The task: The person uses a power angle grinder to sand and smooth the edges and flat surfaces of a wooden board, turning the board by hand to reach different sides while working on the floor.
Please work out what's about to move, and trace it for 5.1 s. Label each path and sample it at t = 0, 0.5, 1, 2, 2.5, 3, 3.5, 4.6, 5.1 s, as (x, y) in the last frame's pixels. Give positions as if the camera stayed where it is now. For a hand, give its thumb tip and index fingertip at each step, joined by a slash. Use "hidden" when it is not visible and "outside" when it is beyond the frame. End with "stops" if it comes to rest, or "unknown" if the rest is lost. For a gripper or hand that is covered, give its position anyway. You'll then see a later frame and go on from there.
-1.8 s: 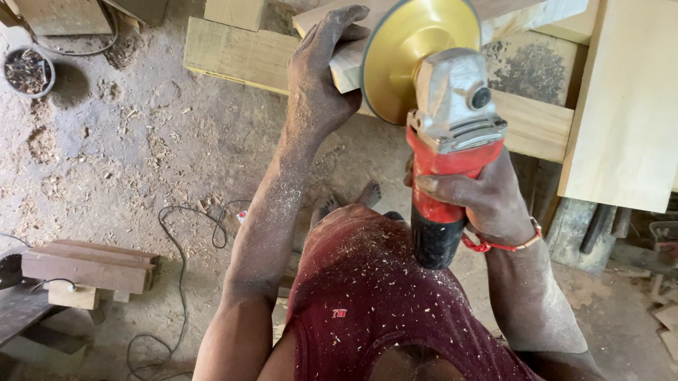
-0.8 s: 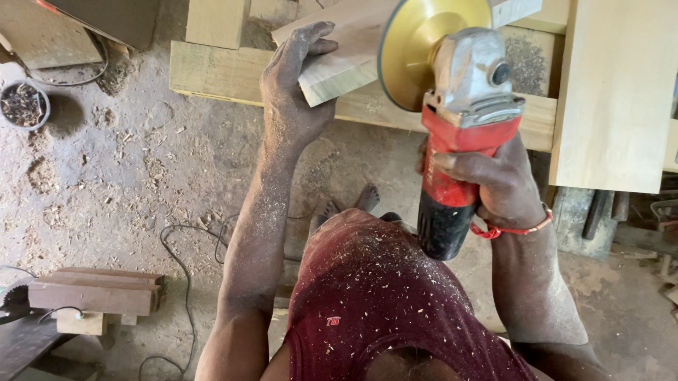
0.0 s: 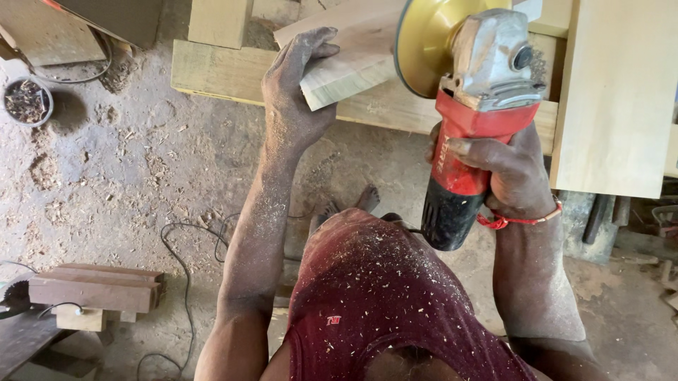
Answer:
red angle grinder with yellow disc: (479, 106) (424, 124) (413, 123) (419, 131) (429, 134) (444, 129) (412, 140) (467, 126) (423, 139)
pale wooden board with knot: (376, 40) (456, 20) (450, 17) (456, 18) (464, 15) (349, 39) (448, 12) (370, 44) (459, 29)
left hand: (333, 83)/(329, 30) (340, 76)/(326, 30) (340, 76)/(322, 24) (354, 76)/(330, 19) (353, 75)/(336, 20) (348, 69)/(332, 14) (350, 69)/(332, 15) (345, 78)/(331, 24) (348, 85)/(337, 32)
right hand: (455, 154)/(449, 92) (402, 175)/(395, 118) (393, 179)/(388, 124) (393, 186)/(388, 134) (404, 187)/(399, 128) (430, 179)/(420, 120) (399, 191)/(399, 135) (445, 174)/(438, 116) (399, 191)/(400, 140)

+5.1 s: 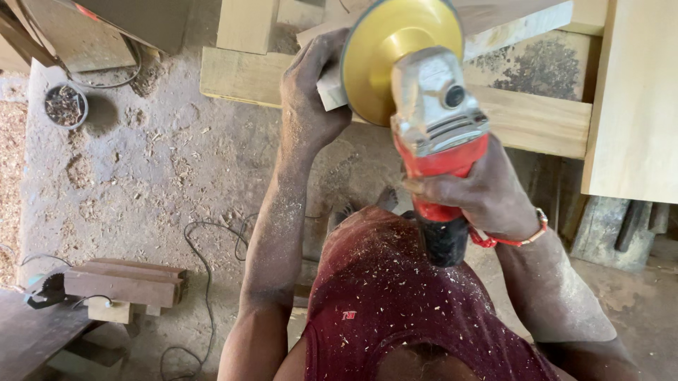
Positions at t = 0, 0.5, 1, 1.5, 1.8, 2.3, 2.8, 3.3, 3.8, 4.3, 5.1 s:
red angle grinder with yellow disc: (436, 135) (415, 143) (476, 128) (470, 130) (420, 159) (484, 139) (485, 140) (455, 140) (451, 140) (435, 157) (506, 116)
pale wooden board with knot: (474, 23) (454, 24) (380, 44) (377, 46) (436, 29) (399, 39) (396, 39) (389, 30) (389, 32) (401, 25) (402, 44)
left hand: (362, 85)/(349, 33) (368, 85)/(346, 39) (346, 79)/(338, 30) (351, 83)/(337, 33) (352, 82)/(337, 34) (346, 79)/(333, 35) (340, 79)/(330, 37) (337, 81)/(328, 41) (342, 79)/(326, 39) (341, 79)/(335, 42) (342, 87)/(337, 46)
right hand: (413, 188)/(413, 137) (396, 195)/(401, 143) (457, 178)/(451, 121) (447, 176)/(448, 125) (407, 206)/(415, 147) (454, 185)/(453, 141) (462, 178)/(458, 136) (441, 180)/(443, 140) (436, 180)/(444, 135) (426, 193)/(429, 149) (479, 156)/(477, 122)

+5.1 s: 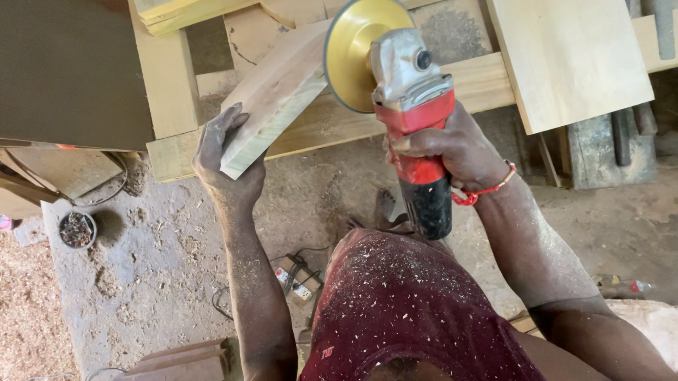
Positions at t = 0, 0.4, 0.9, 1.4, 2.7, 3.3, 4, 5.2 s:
red angle grinder with yellow disc: (408, 106) (403, 115) (396, 118) (392, 128) (401, 113) (376, 154) (413, 140) (343, 173)
pale wooden board with knot: (297, 76) (293, 80) (287, 76) (287, 77) (290, 79) (280, 83) (301, 83) (328, 65)
left hand: (263, 135)/(237, 107) (263, 134)/(235, 109) (263, 134)/(237, 108) (260, 139)/(239, 109) (258, 143)/(241, 109) (262, 141)/(241, 110) (263, 138)/(246, 106) (280, 134)/(246, 105)
right hand: (396, 154)/(389, 119) (393, 162)/(386, 127) (389, 168)/(378, 132) (387, 174)/(378, 131) (394, 158)/(382, 117) (373, 201)/(363, 153) (407, 182)/(393, 144) (345, 217)/(332, 171)

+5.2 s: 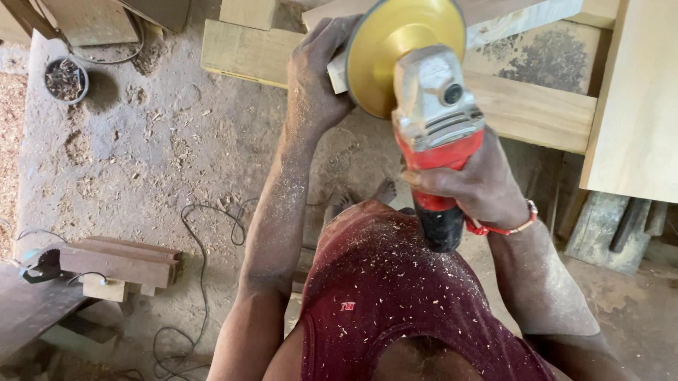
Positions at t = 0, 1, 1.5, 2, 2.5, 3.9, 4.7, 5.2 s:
red angle grinder with yellow disc: (434, 132) (466, 116) (542, 90) (489, 99) (552, 93) (509, 115) stops
pale wooden board with knot: (475, 13) (370, 35) (412, 32) (391, 28) (415, 21) stops
left hand: (374, 67)/(364, 14) (357, 59)/(360, 16) (346, 68)/(356, 29) (348, 63)/(352, 25) (354, 61)/(349, 19) (359, 58)/(351, 23) (350, 62)/(353, 26) (350, 62)/(353, 27)
right hand: (415, 177)/(419, 126) (440, 163)/(438, 112) (509, 123)/(506, 78) (462, 146)/(460, 95) (521, 133)/(517, 82) (480, 160)/(482, 117) (480, 152)/(486, 110) (478, 154)/(478, 114)

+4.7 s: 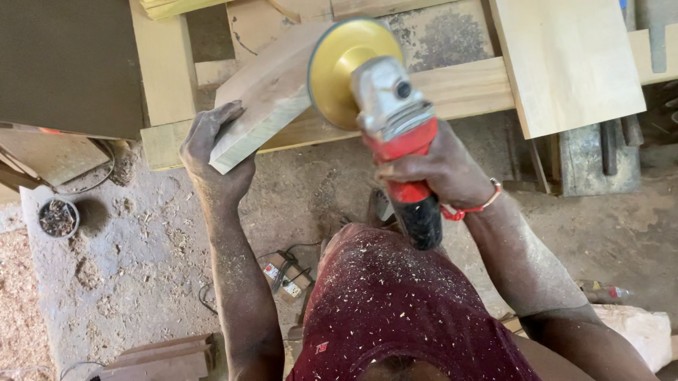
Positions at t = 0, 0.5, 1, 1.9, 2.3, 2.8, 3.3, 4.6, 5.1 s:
red angle grinder with yellow disc: (395, 129) (394, 130) (328, 201) (528, 109) (557, 131) (626, 188) (638, 186) (647, 185) (610, 171)
pale wooden board with knot: (286, 79) (286, 80) (304, 73) (304, 79) (336, 39) (325, 70) (335, 83) (331, 115) (331, 109)
left hand: (251, 130)/(236, 105) (251, 131)/(237, 106) (259, 128)/(241, 106) (260, 131)/(246, 102) (332, 97)/(327, 61) (402, 97)/(410, 71) (417, 99)/(421, 77) (426, 159)/(418, 117) (369, 170)/(348, 134)
right hand: (383, 172)/(379, 130) (383, 173)/(376, 135) (332, 238)/(328, 174) (515, 146)/(503, 101) (555, 162)/(542, 128) (620, 208)/(605, 176) (631, 212)/(626, 178) (637, 214)/(628, 178) (612, 197)/(579, 170)

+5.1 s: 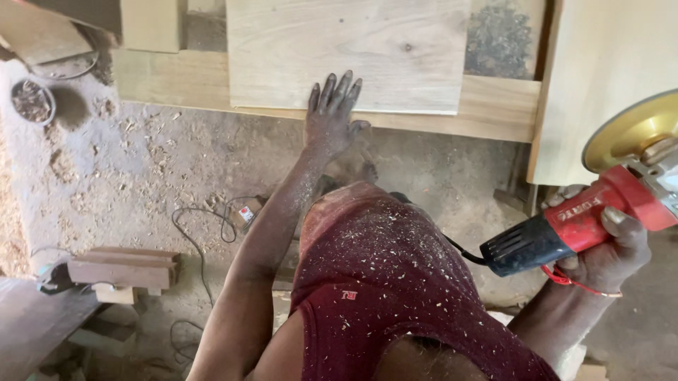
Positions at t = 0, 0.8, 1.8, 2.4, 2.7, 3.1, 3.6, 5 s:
red angle grinder with yellow disc: (625, 190) (587, 172) (415, 104) (312, 88) (296, 83) (290, 75) (303, 70) (378, 84)
left hand: (369, 126)/(357, 79) (280, 96)/(239, 72) (332, 174)/(321, 157) (330, 126)/(342, 132) (318, 116)/(329, 123) (308, 111)/(324, 115) (320, 106)/(335, 114) (377, 127)/(388, 132)
right hand: (617, 217)/(593, 182) (583, 203)/(563, 168) (404, 116)/(403, 105) (300, 87)/(303, 94) (283, 78)/(289, 86) (280, 73)/(287, 81) (291, 67)/(297, 75) (367, 79)/(361, 83)

